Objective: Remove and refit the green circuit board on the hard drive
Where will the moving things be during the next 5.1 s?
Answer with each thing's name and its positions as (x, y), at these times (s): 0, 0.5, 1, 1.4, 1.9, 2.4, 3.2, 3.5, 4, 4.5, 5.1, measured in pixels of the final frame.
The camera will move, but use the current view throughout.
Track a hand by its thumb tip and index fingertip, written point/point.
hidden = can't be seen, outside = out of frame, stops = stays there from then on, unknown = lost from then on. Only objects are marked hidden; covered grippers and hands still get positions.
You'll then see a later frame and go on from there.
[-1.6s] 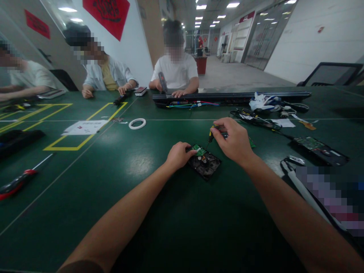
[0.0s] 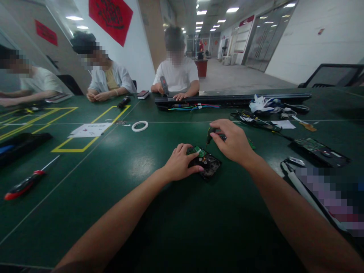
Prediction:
left hand: (202, 169)/(200, 155) (199, 176)/(197, 154) stops

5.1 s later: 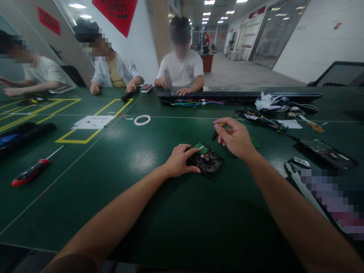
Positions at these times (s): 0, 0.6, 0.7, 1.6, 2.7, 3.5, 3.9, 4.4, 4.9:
left hand: (200, 171)/(200, 149) (200, 172)/(200, 149) (201, 172)/(200, 149) (200, 171)/(200, 149) (201, 172)/(200, 150) (201, 168)/(200, 150) (199, 163)/(200, 150) stops
right hand: (215, 125)/(214, 125) (216, 124)/(211, 128) (215, 124)/(211, 129) (218, 124)/(214, 128) (219, 126)/(213, 125) (220, 127)/(213, 128) (220, 126)/(216, 127) (220, 126)/(217, 129) (217, 130)/(211, 133)

